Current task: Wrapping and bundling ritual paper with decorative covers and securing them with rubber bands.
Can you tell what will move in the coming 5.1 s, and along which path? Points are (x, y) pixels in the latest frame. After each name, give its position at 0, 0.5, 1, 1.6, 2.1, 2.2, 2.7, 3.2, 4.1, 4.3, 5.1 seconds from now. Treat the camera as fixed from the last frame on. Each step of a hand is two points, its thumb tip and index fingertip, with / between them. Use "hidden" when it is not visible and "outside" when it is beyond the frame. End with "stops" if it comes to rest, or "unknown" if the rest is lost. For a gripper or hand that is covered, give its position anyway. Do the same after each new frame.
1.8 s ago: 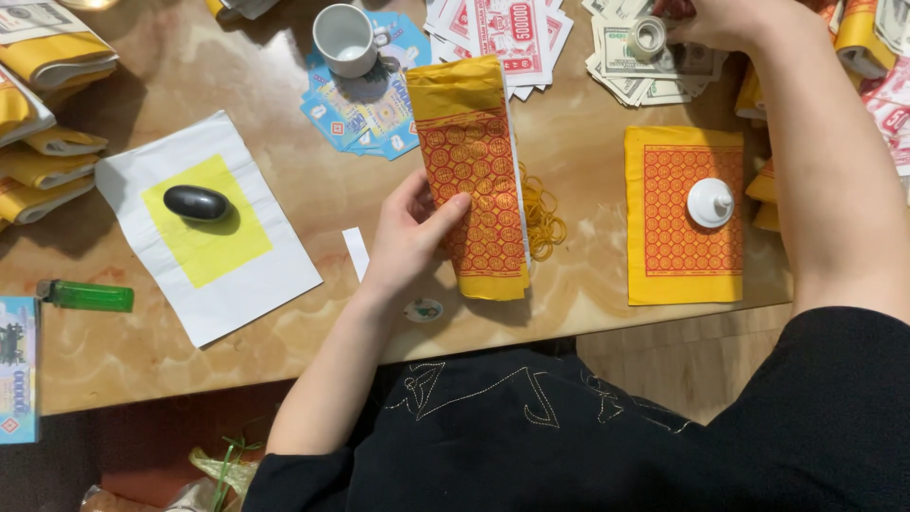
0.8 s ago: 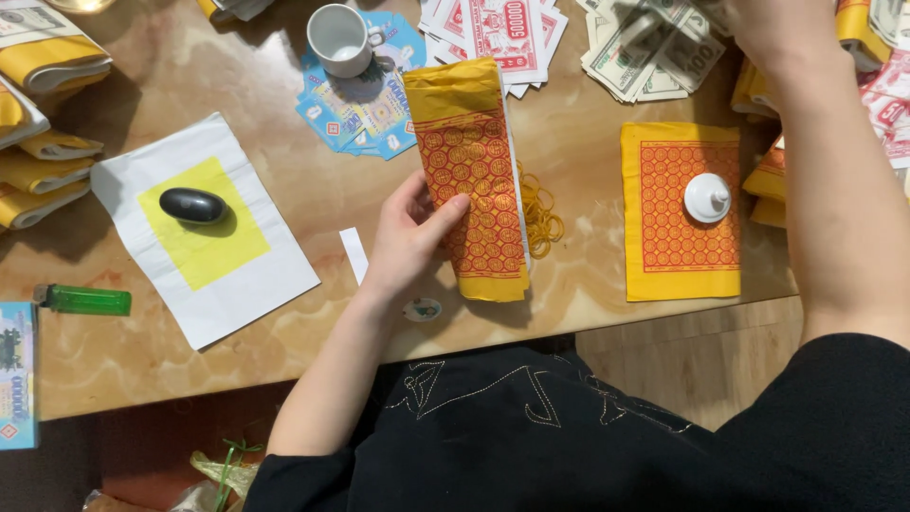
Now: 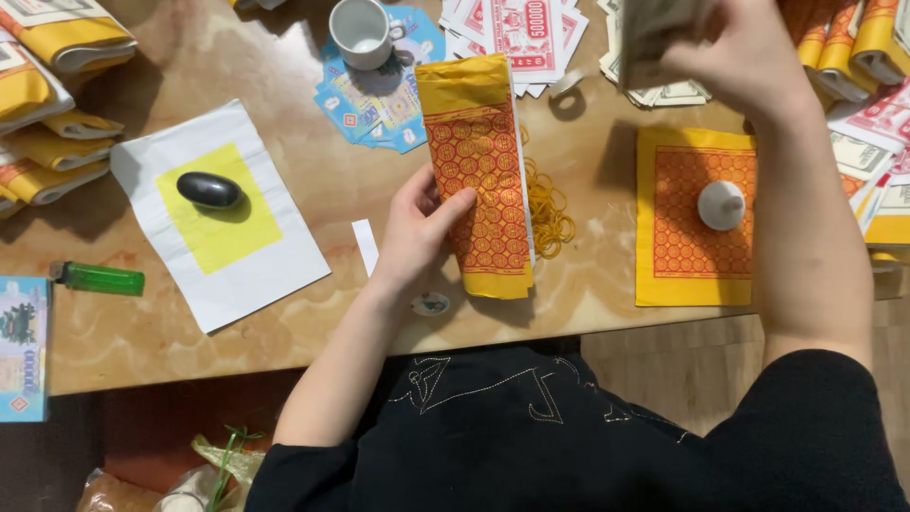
folded yellow and orange paper bundle: (478, 176) (473, 176) (474, 176) (473, 177) (473, 176) (471, 176) (446, 166) (445, 158) (463, 158) (462, 157) (259, 171)
imitation hundred-dollar note: (657, 36) (634, 67) (689, 30) (701, 75) (645, 81) (646, 77) (601, 121) (492, 175) (486, 173) (485, 174) (256, 181)
clear tape roll: (567, 100) (591, 87) (631, 65) (670, 43) stops
left hand: (470, 191)/(472, 163) (464, 192)/(467, 161) (467, 193)/(469, 161) (463, 191)/(467, 161) (462, 189)/(466, 158) (461, 189)/(466, 158) (442, 177)/(439, 149) (454, 177)/(447, 147) (454, 173)/(461, 150) (467, 181)/(457, 147) (244, 190)/(235, 157)
right hand: (658, 70)/(654, 49) (608, 95)/(601, 74) (711, 54)/(713, 34) (688, 82)/(655, 44) (626, 87)/(623, 52) (623, 88)/(620, 54) (599, 121)/(590, 106) (490, 183)/(504, 106) (488, 179)/(504, 114) (486, 182)/(503, 120) (449, 94)/(441, 83)

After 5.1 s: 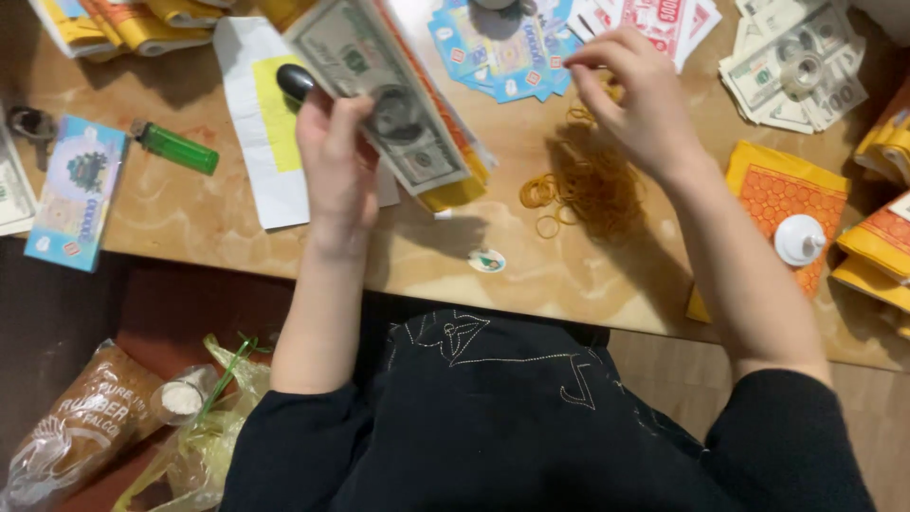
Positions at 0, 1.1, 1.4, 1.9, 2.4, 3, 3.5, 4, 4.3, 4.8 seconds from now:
folded yellow and orange paper bundle: (384, 88) (402, 97) (484, 50) (484, 58) (475, 58) (476, 63) (474, 64) (479, 68) (543, 78) (600, 89)
imitation hundred-dollar note: (378, 97) (385, 105) (462, 53) (456, 56) (450, 61) (451, 64) (450, 61) (455, 65) (517, 80) (578, 108)
blue imitation banknote: hidden hidden hidden (556, 58) (620, 26) (641, 151) (770, 106) (758, 100) (726, 93) (668, 64)
left hand: (366, 102)/(364, 68) (371, 102)/(375, 75) (438, 30)/(448, 40) (428, 23)/(443, 40) (434, 36)/(450, 35) (429, 33)/(436, 45) (432, 38)/(443, 35) (437, 40)/(452, 30) (503, 62)/(512, 44) (565, 99)/(579, 47)
right hand: (586, 62)/(580, 50) (526, 29)/(524, 23) (527, 32)/(530, 32) (570, 58)/(573, 55) (660, 39)/(675, 35) (667, 174)/(673, 150) (737, 104)/(742, 76) (753, 91)/(761, 65) (732, 84)/(725, 75) (666, 87)/(641, 54)

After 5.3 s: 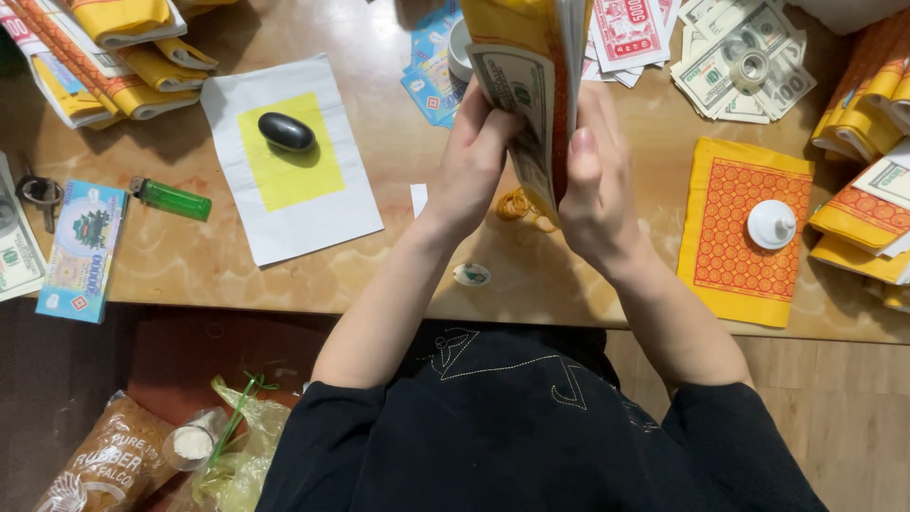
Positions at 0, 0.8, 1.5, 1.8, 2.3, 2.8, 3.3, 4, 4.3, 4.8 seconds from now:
folded yellow and orange paper bundle: (537, 92) (457, 109) (469, 116) (496, 109) (535, 126) (496, 113) (466, 103) (552, 94) (558, 102) (526, 101)
imitation hundred-dollar note: (522, 125) (462, 119) (472, 127) (499, 110) (531, 139) (502, 99) (463, 83) (549, 112) (557, 99) (528, 81)
red and white 500000 note: (627, 23) (612, 30) (620, 22) (606, 106) (584, 150) (559, 113) (515, 96) (546, 154) (547, 151) (531, 128)
left hand: (509, 114)/(526, 73) (454, 112)/(445, 78) (458, 114)/(455, 81) (488, 97)/(488, 66) (507, 103)/(522, 97) (497, 103)/(487, 73) (465, 96)/(452, 66) (527, 126)/(512, 73) (532, 124)/(515, 79) (495, 109)/(492, 80)
right hand: (583, 133)/(549, 98) (629, 7)/(634, 7) outside (666, 63)/outside (600, 144)/(565, 121) (611, 108)/(650, 33) (522, 233)/(529, 136) (571, 127)/(586, 98) (574, 113)/(578, 97) (602, 89)/(582, 79)

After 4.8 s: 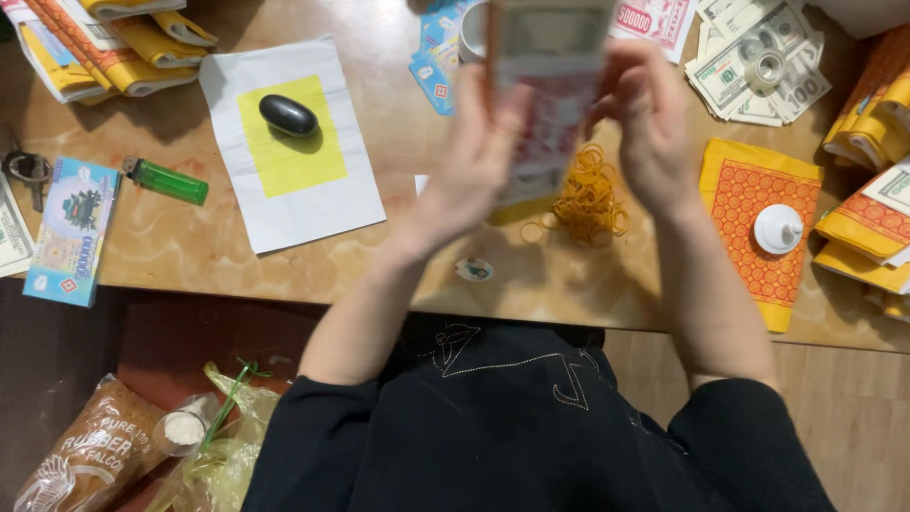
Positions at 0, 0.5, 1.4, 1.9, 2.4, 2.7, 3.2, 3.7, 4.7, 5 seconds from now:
folded yellow and orange paper bundle: (545, 92) (464, 95) (580, 150) (576, 100) (573, 27) (539, 61) (690, 44) (621, 65) (559, 82) (611, 71)
imitation hundred-dollar note: (547, 71) (462, 106) (562, 165) (570, 108) (596, 93) (616, 82) (663, 56) (629, 48) (559, 82) (611, 71)
red and white 500000 note: (547, 121) (467, 137) (556, 206) (560, 146) (570, 130) (578, 118) (595, 90) (593, 106) (564, 98) (622, 79)
yellow rubber band: hidden (554, 119) hidden hidden hidden (614, 75) hidden hidden hidden hidden
left hand: (513, 99)/(509, 69) (441, 119)/(438, 115) (538, 172)/(558, 156) (532, 126)/(535, 106) (592, 113)/(575, 92) (572, 136)/(603, 114) (491, 41)/(503, 7) (563, 63)/outside (555, 17)/(581, 15) (544, 69)/(569, 23)
right hand: (622, 83)/(601, 72) (561, 109)/(567, 98) (645, 160)/(598, 141) (600, 131)/(603, 91) (595, 107)/(609, 88) (594, 95)/(616, 76) (677, 68)/(699, 18) (675, 46)/(688, 14) (584, 99)/(570, 73) (659, 39)/(630, 38)

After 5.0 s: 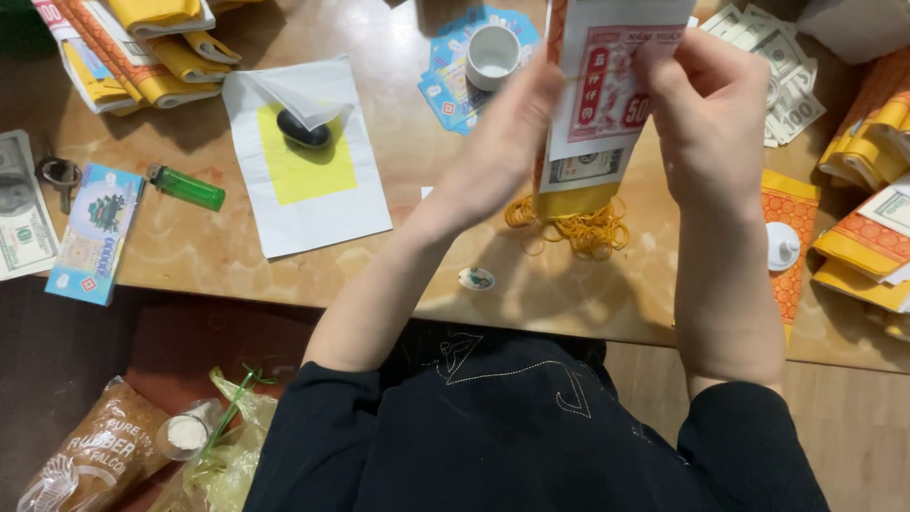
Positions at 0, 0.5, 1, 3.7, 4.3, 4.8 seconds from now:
folded yellow and orange paper bundle: (604, 78) (561, 91) (587, 94) hidden hidden hidden
imitation hundred-dollar note: (604, 78) (561, 91) (587, 87) hidden hidden hidden
red and white 500000 note: (614, 85) (565, 113) (592, 112) hidden hidden hidden
yellow rubber band: hidden (564, 103) (586, 107) hidden hidden hidden
yellow sheet with orange pattern: (775, 256) (775, 256) (775, 256) (775, 256) (756, 255) (755, 251)
left hand: (542, 72)/(566, 37) (530, 20)/(565, 45) (552, 69)/(580, 40) (701, 3)/(687, 3) (770, 227)/(769, 163) (748, 222)/(766, 187)
right hand: (646, 49)/(622, 50) (596, 98)/(577, 87) (628, 67)/(610, 63) (839, 244)/(846, 234) (807, 249)/(821, 230) (804, 262)/(815, 245)

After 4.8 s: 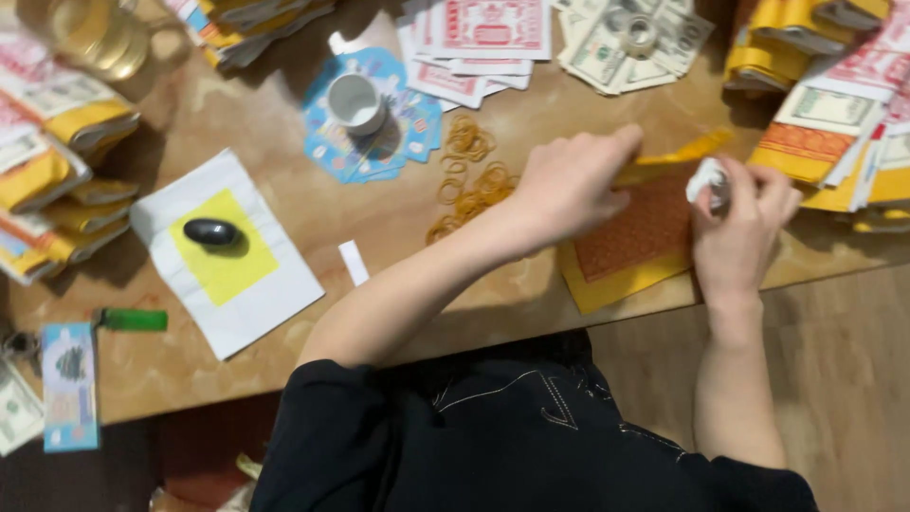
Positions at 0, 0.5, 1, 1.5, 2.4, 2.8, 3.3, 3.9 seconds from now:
white ceramic lid: (708, 185) (678, 168) stops
yellow sheet with orange pattern: (636, 220) (465, 276) (350, 280) (350, 280) (350, 280) (364, 309) (377, 157) (374, 159)
black oval stone: (210, 232) (210, 232) (210, 232) (179, 220) (183, 167) stops
white paper with yellow square: (227, 255) (227, 255) (227, 255) (197, 251) (403, 263) (438, 259) (429, 253) (428, 253)
left hand: (620, 193)/(624, 154) (386, 248)/(372, 207) (208, 342)/(184, 308) (198, 327)/(192, 315) (316, 223)/(336, 182) (374, 199)/(376, 164) (361, 180)/(368, 162) (358, 178)/(367, 162)
right hand: (711, 198)/(714, 179) (515, 252)/(513, 231) (370, 226)/(374, 213) (162, 244)/(146, 216) (417, 298)/(418, 235) (464, 279)/(454, 261) stops

